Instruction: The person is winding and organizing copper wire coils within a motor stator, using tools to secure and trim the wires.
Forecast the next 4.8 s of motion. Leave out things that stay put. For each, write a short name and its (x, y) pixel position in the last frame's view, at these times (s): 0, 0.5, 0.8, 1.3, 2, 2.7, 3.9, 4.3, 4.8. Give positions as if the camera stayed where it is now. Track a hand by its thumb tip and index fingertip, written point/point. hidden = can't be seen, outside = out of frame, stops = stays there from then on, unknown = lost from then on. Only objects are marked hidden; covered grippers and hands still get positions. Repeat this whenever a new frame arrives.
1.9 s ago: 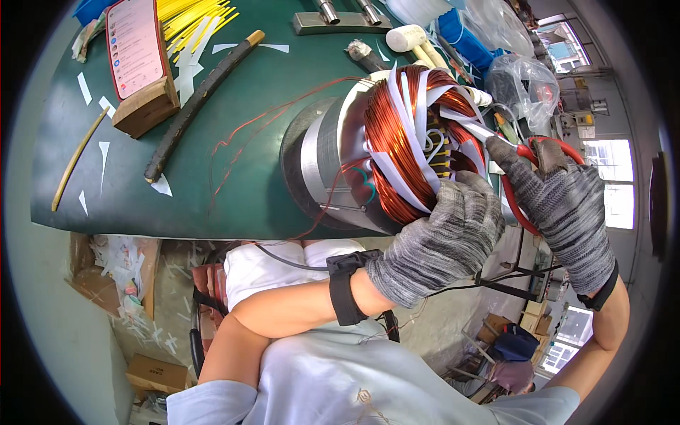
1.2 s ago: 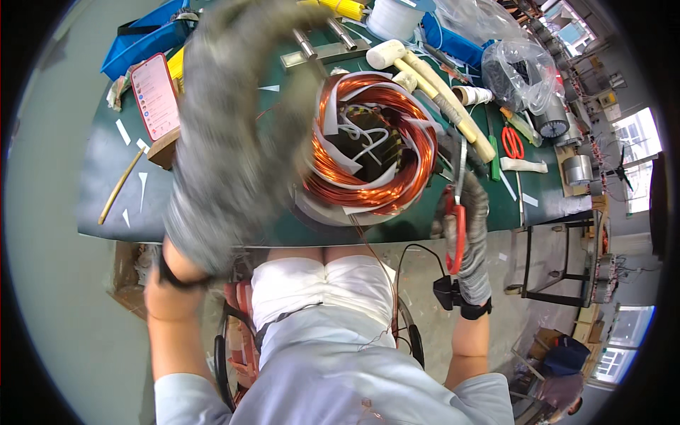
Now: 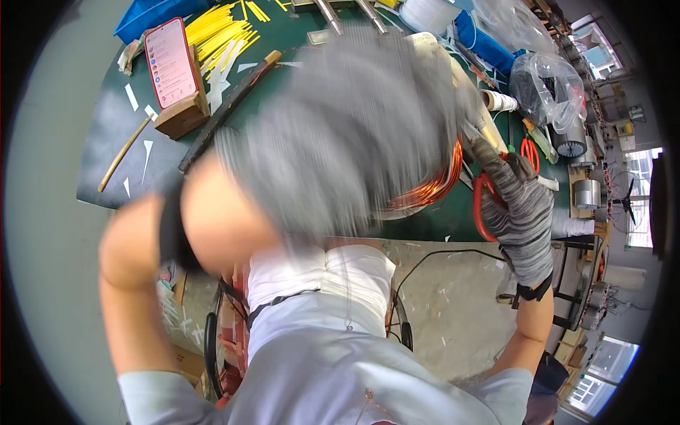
motor stator with copper coils: (425, 186) (376, 133) (378, 135) (375, 122) (384, 139) (401, 167) (376, 124) (377, 124) (397, 120)
large red-handled scissors: (483, 178) (508, 131) (504, 127) (529, 177) (457, 198) (485, 177) (504, 135) (481, 128) (476, 213)
left hand: (446, 120)/(452, 100) (446, 192)/(463, 159) (447, 198)/(460, 171) (432, 196)/(444, 170) (416, 78)/(424, 77) (459, 103)/(476, 85) (449, 194)/(453, 153) (441, 192)/(460, 163) (417, 194)/(454, 174)
right hand: (488, 190)/(481, 148) (525, 163)/(492, 126) (522, 142)/(483, 104) (516, 170)/(529, 124) (450, 196)/(468, 153) (484, 193)/(479, 152) (507, 159)/(490, 120) (491, 146)/(475, 111) (473, 218)/(485, 194)

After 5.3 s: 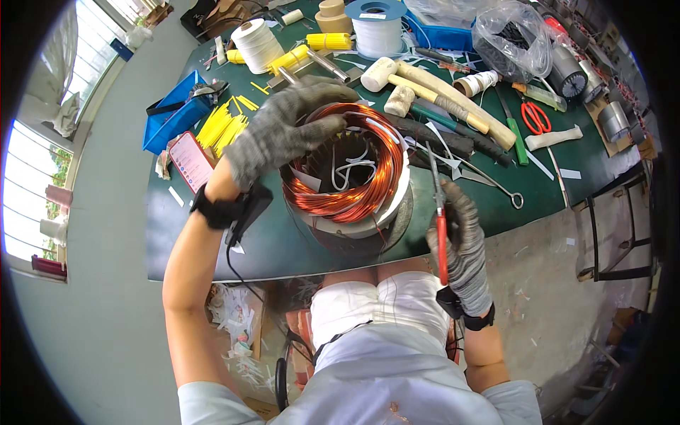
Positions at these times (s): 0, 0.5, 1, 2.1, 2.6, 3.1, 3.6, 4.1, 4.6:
motor stator with copper coils: (345, 170) (343, 175) (338, 166) (327, 170) (327, 168) (338, 161) (348, 173) stops
large red-handled scissors: (440, 218) (415, 214) (430, 170) (434, 100) (407, 102) (491, 165) (438, 187) (441, 178) (446, 197)
left hand: (338, 121)/(352, 96) (348, 125)/(365, 110) (358, 120)/(376, 73) (403, 187)/(400, 148) (403, 187)/(399, 143) (404, 209)/(397, 171) (339, 121)/(348, 110) (336, 124)/(352, 111) (340, 120)/(357, 102)
right hand: (431, 230)/(447, 186) (414, 220)/(422, 176) (451, 179)/(420, 146) (461, 102)/(416, 102) (428, 118)/(400, 106) (483, 169)/(488, 124) (425, 195)/(430, 150) (431, 182)/(430, 145) (437, 202)/(438, 168)

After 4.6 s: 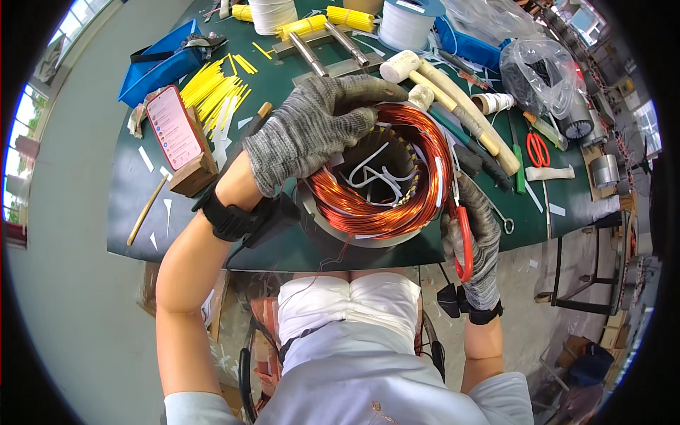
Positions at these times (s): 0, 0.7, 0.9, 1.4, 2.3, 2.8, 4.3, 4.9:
motor stator with copper coils: (377, 174) (376, 176) (377, 153) (371, 172) (375, 168) (379, 184) (373, 177) (374, 181)
large red-handled scissors: (460, 218) (483, 184) (482, 190) (476, 132) (506, 210) (455, 223) (481, 155) (464, 131)
left hand: (383, 113)/(402, 97) (410, 135)/(447, 83) (424, 227)/(441, 175) (435, 220)/(460, 185) (416, 230)/(438, 193) (389, 116)/(400, 104) (433, 223)/(453, 191) (433, 231)/(457, 196)
right hand: (451, 222)/(455, 185) (493, 203)/(475, 165) (490, 201)/(474, 161) (507, 145)/(476, 124) (492, 212)/(511, 154) (444, 224)/(452, 186) (500, 168)/(467, 140) (490, 156)/(468, 124)

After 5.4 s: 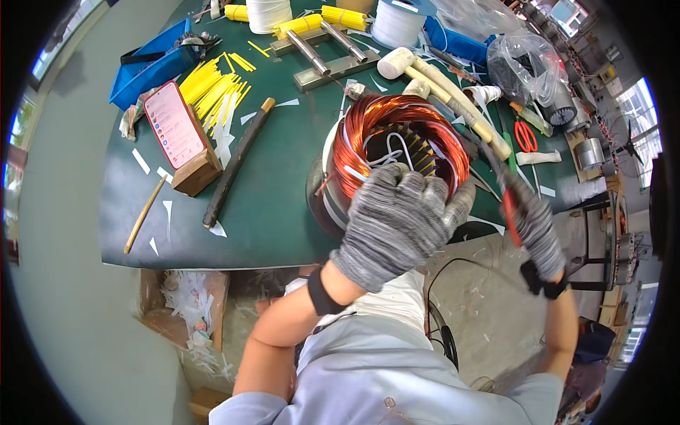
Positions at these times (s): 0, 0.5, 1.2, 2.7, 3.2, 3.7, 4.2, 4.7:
motor stator with copper coils: (395, 157) (399, 168) (416, 172) (400, 171) (405, 172) (399, 168) (397, 173) (393, 176)
large red-handled scissors: (506, 197) (463, 171) (481, 176) stops
left hand: (440, 214)/(457, 182) (367, 147)/(364, 135) (420, 126)/(412, 96) (383, 144)/(380, 127) (388, 130)/(386, 105) (359, 131)/(364, 106) (386, 136)/(391, 110) (410, 102)/(408, 89)
right hand: (499, 207)/(496, 174) (465, 164)/(468, 156) (564, 239)/(586, 193) (440, 164)/(427, 154) (453, 132)/(445, 105) (453, 97)/(445, 81) (448, 123)/(421, 112) (446, 124)/(428, 108)

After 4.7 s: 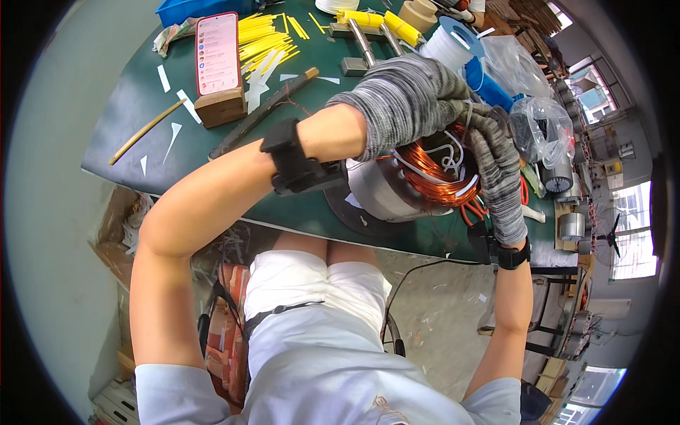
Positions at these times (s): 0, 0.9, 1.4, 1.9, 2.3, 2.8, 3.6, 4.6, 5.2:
left hand: (461, 110)/(459, 101) (466, 103)/(457, 91) (443, 98)/(443, 94) (411, 127)/(420, 91) (410, 123)/(423, 89) (420, 118)/(433, 94) (425, 114)/(452, 95) (442, 113)/(459, 106) (463, 129)/(453, 136)
right hand: (476, 142)/(466, 123) (476, 116)/(481, 101) (466, 119)/(463, 112) (465, 111)/(470, 90) (432, 116)/(433, 100) (458, 109)/(453, 110) (478, 135)/(476, 118) (482, 145)/(479, 133) (486, 161)/(485, 149)

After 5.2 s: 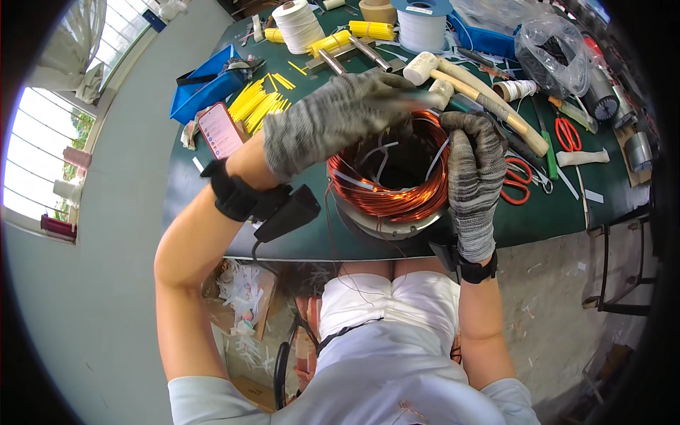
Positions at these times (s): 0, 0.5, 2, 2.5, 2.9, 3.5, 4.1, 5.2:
motor stator with copper coils: (389, 170) (388, 168) (404, 178) (436, 192) (422, 187) (391, 175) stops
left hand: (391, 125)/(396, 133) (347, 87)/(362, 101) (423, 113)/(424, 94) (369, 144)/(370, 131) (373, 136)/(376, 125) (366, 125)/(382, 94) (380, 131)/(392, 100) (372, 124)/(392, 104)
right hand: (460, 136)/(452, 123) (458, 139)/(448, 126) (472, 140)/(462, 123) (485, 140)/(473, 125) (475, 144)/(461, 131) (393, 118)/(415, 101) (410, 115)/(419, 107) (443, 112)/(423, 110)

